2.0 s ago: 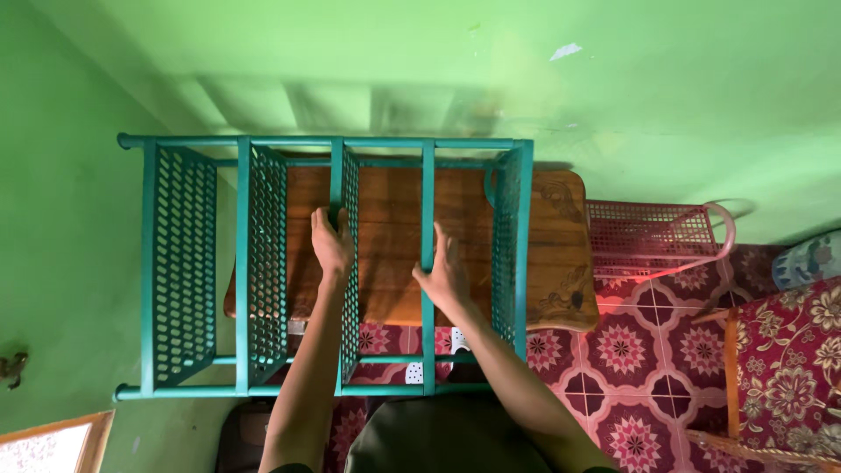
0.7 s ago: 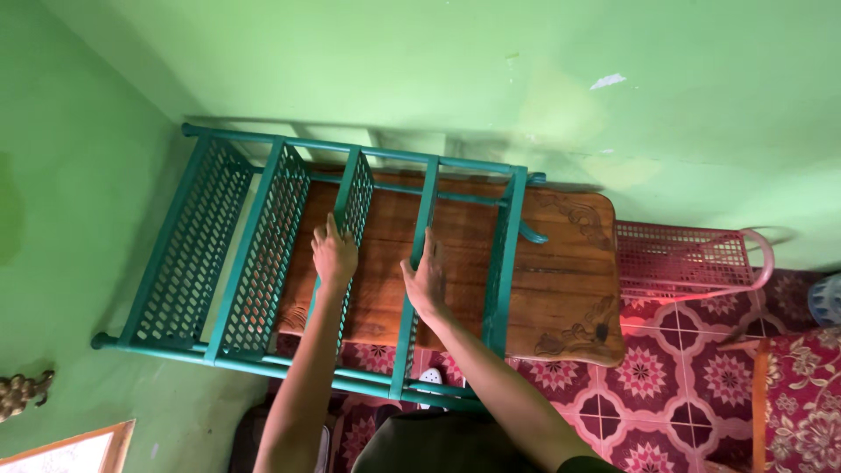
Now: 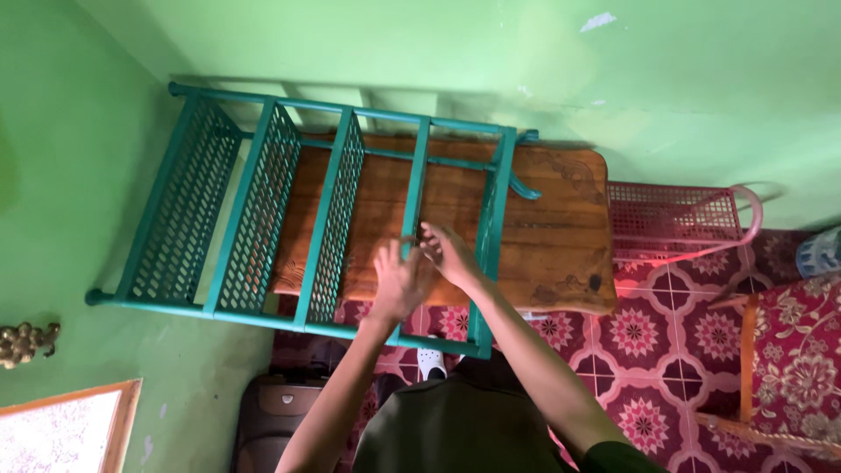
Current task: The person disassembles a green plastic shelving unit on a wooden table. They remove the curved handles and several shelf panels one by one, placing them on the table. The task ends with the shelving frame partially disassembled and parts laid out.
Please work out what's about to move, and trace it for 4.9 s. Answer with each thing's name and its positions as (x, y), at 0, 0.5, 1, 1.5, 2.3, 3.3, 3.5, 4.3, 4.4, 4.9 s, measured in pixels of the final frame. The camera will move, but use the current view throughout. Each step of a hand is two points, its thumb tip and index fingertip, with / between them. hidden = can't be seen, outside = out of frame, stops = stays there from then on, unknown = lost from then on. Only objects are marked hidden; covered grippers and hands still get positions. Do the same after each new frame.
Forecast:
green plastic shelving frame: (302, 217) (302, 217) (315, 219) (305, 218) (305, 214) (299, 225) (302, 215) (283, 245) (278, 246) (242, 272)
green perforated shelf panel: (491, 236) (491, 236) (502, 241) (493, 239) (491, 229) (488, 227) (494, 224) (511, 258) (514, 272) (509, 301)
short green plastic tube: hidden hidden hidden hidden hidden (435, 337) (424, 333) (435, 354) (425, 359) (447, 367)
short green plastic tube: (438, 344) (438, 344) (443, 340) (436, 344) (440, 330) (433, 330) (434, 325) (460, 303) (465, 300) (465, 281)
left hand: (430, 274)/(423, 251) (460, 344)/(456, 325) (471, 346)/(465, 320) (476, 347)/(459, 328) (480, 335)/(460, 317) (438, 337)/(404, 319) (406, 329)/(385, 317) (411, 313)/(402, 316) (411, 309)/(400, 317) (389, 342)/(371, 343)
right hand: (422, 245)/(424, 223) (470, 296)/(466, 289) (473, 348)/(475, 319) (474, 340)/(474, 324) (477, 326)/(474, 308) (457, 339)/(460, 313) (435, 332)/(442, 307) (443, 335)/(452, 324) (423, 358)/(431, 342) (437, 347)/(438, 330)

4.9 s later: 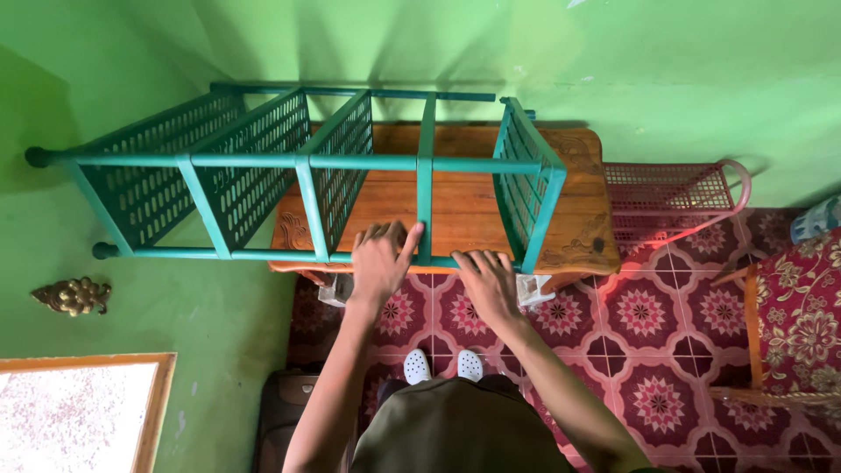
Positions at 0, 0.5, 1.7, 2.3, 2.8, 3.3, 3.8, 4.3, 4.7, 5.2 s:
green plastic shelving frame: (289, 171) (277, 96) outside (298, 17) (285, 41) (271, 55) (285, 82) stops
green perforated shelf panel: (526, 184) (546, 112) (552, 6) (554, 14) (550, 19) (556, 15) (574, 15) (537, 89) (544, 145) (581, 177)
short green plastic tube: (473, 263) (496, 175) (520, 16) (489, 43) (487, 43) (484, 39) stops
short green plastic tube: (486, 166) (504, 38) outside outside outside outside outside stops
left hand: (421, 225)/(403, 243) (447, 194)/(402, 177) (548, 46)/outside (560, 62)/(522, 51) (565, 62)/(518, 59) (572, 71)/(519, 53) (560, 137)/(544, 84) (485, 168)/(472, 167) (501, 174)/(499, 163) (554, 192)/(547, 188)
right hand: (459, 271)/(459, 252) (471, 191)/(471, 165) (532, 60)/(548, 19) (541, 80)/(551, 60) (543, 87)/(549, 67) (556, 87)/(564, 69) (555, 75)/(570, 63) (582, 75)/(603, 26) (590, 178)/(609, 165) (630, 205)/(616, 209)

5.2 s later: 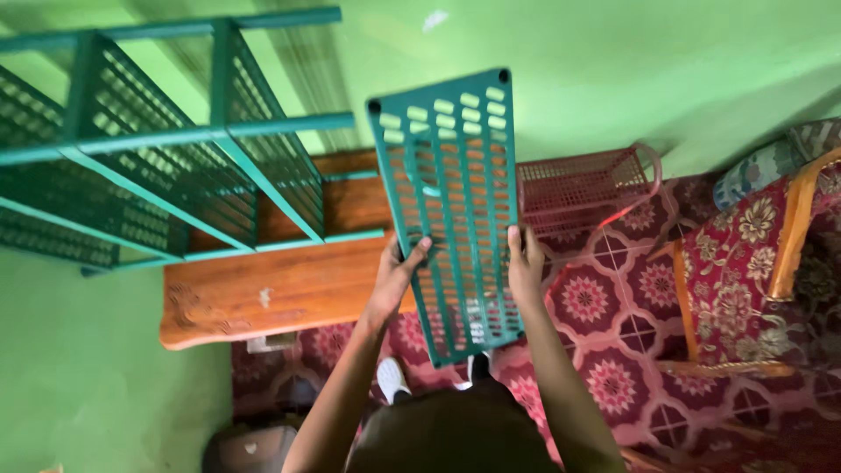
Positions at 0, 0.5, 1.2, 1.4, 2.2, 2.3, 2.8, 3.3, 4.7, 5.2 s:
green plastic shelving frame: (125, 151) (125, 151) (125, 151) (125, 151) (125, 151) (125, 151) (125, 151) (125, 151) (95, 154) (95, 156)
green perforated shelf panel: (453, 217) (485, 209) (503, 196) (496, 207) (486, 205) (487, 206) (479, 197) stops
short green plastic tube: (292, 125) (292, 125) (292, 125) (292, 125) (292, 125) (292, 125) (292, 125) (292, 125) (300, 101) (285, 97)
left hand: (429, 239)/(427, 232) (493, 228)/(482, 216) (485, 222)/(461, 224) (474, 251)/(466, 248) (465, 249)/(458, 244) (466, 249)/(457, 243) (448, 252)/(448, 249) (398, 232)/(403, 254) (237, 112)/(220, 93) (245, 110)/(214, 76)
right hand: (514, 230)/(506, 232) (487, 239)/(493, 211) (538, 222)/(534, 212) (532, 220)/(526, 214) (525, 223)/(519, 200) (525, 227)/(521, 206) (522, 208)/(530, 206) (470, 194)/(473, 197) (270, 118)/(272, 109) (272, 120)/(284, 121)

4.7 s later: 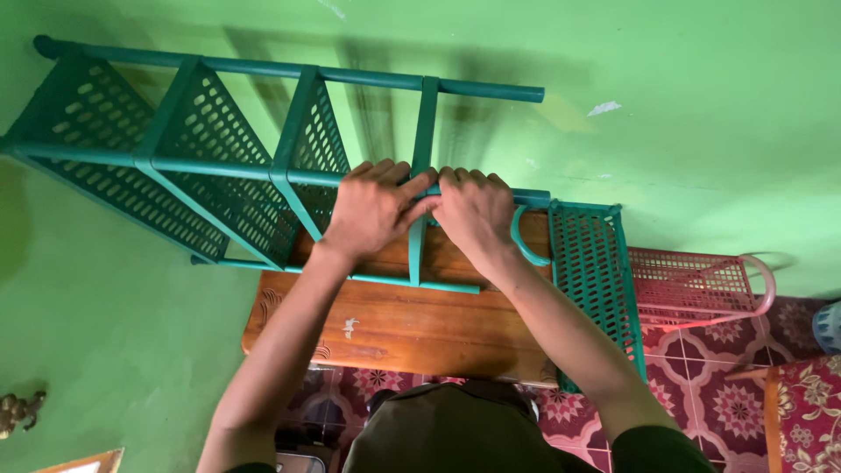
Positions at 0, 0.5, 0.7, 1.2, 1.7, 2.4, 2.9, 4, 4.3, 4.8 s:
green plastic shelving frame: (250, 164) (247, 165) (244, 161) (243, 181) stops
short green plastic tube: (493, 196) (485, 193) (491, 200) (472, 269) (503, 290) (532, 289) (544, 292) stops
short green plastic tube: (490, 89) (490, 89) (490, 89) (490, 89) (490, 89) (490, 89) (490, 89) (490, 89) (490, 89) (486, 117)
left hand: (438, 199)/(426, 176) (448, 200)/(428, 161) (453, 206)/(428, 155) (438, 254)/(423, 227) (493, 325)/(492, 310) (543, 305)/(533, 300) (548, 309)/(537, 292) (478, 269)/(474, 273) (435, 229)/(400, 225) (406, 253)/(389, 230)
right hand: (445, 194)/(451, 188) (448, 198)/(458, 201) (449, 203)/(469, 206) (462, 241)/(461, 247) (497, 265)/(498, 267) (520, 291)/(523, 282) (540, 298)/(551, 290) (502, 267)/(503, 274) (471, 232)/(466, 241) (460, 192)/(456, 188)

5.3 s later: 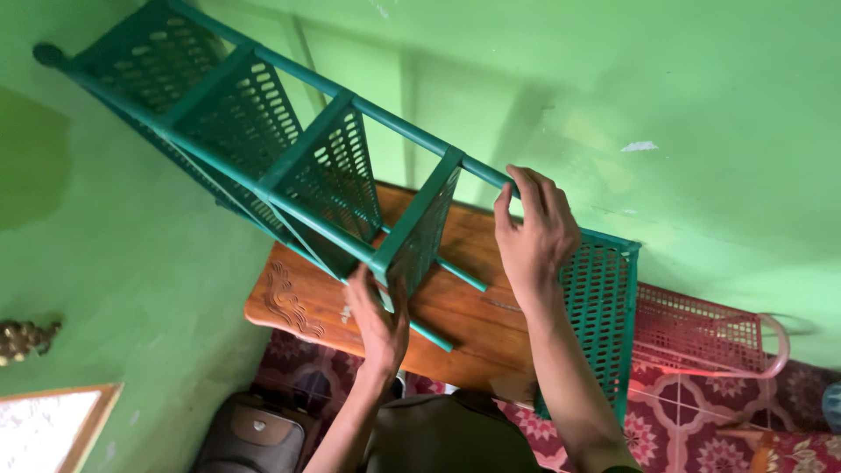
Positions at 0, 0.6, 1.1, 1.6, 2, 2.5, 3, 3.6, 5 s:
short green plastic tube: (513, 187) (513, 176) (526, 188) (511, 195) (474, 278) (493, 321) (542, 334) (556, 323) (549, 322)
left hand: (397, 284)/(370, 261) (442, 190)/(463, 126) (441, 186)/(464, 135) (499, 216)/(496, 178) (467, 264)/(465, 255) (488, 317)/(488, 308) (550, 330)/(541, 314) (564, 328)/(550, 305) (453, 315)/(435, 312)
right hand: (507, 183)/(512, 165) (472, 170)/(485, 153) (473, 164)/(500, 175) (510, 193)/(509, 189) (482, 279)/(477, 278) (489, 338)/(490, 333) (551, 358)/(550, 352) (575, 351)/(569, 348) (480, 287)/(486, 299)

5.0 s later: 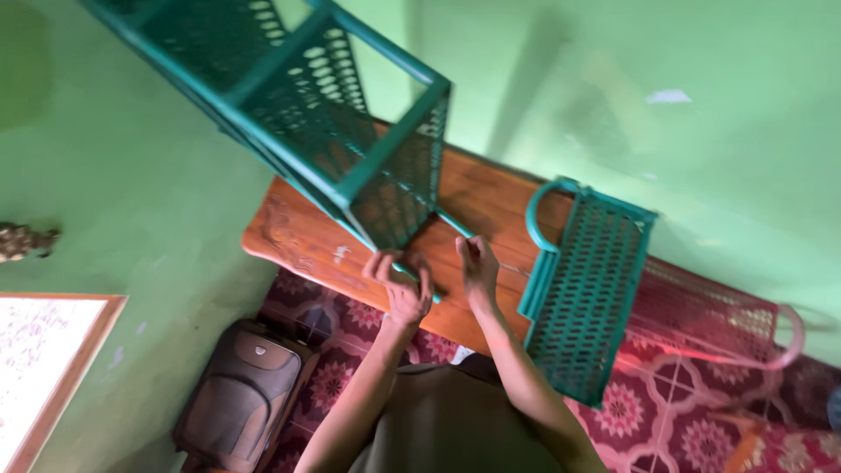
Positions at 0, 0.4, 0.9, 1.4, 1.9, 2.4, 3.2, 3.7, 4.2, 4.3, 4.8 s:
green plastic shelving frame: (282, 105) (306, 97) (300, 101) (325, 102) (332, 151) (330, 184) (340, 208) (337, 201) (327, 196) (327, 189) (321, 175)
left hand: (417, 255)/(399, 250) (361, 219)/(372, 239) (329, 190)/(294, 198) (350, 190)/(336, 182) (356, 187)/(342, 192) (363, 186)/(355, 186) (378, 200)/(369, 199) (386, 270)/(382, 249) (389, 326)/(380, 326) (386, 313)/(376, 316) (365, 274)/(353, 254)
right hand: (459, 237)/(465, 251) (379, 250)/(402, 213) (372, 230)/(424, 195) (406, 219)/(428, 208) (431, 205)/(442, 207) (436, 206)/(444, 221) (443, 212)/(450, 228) (435, 240)/(473, 225) (406, 345)/(424, 296) (405, 343)/(408, 297) (387, 294)/(388, 257)

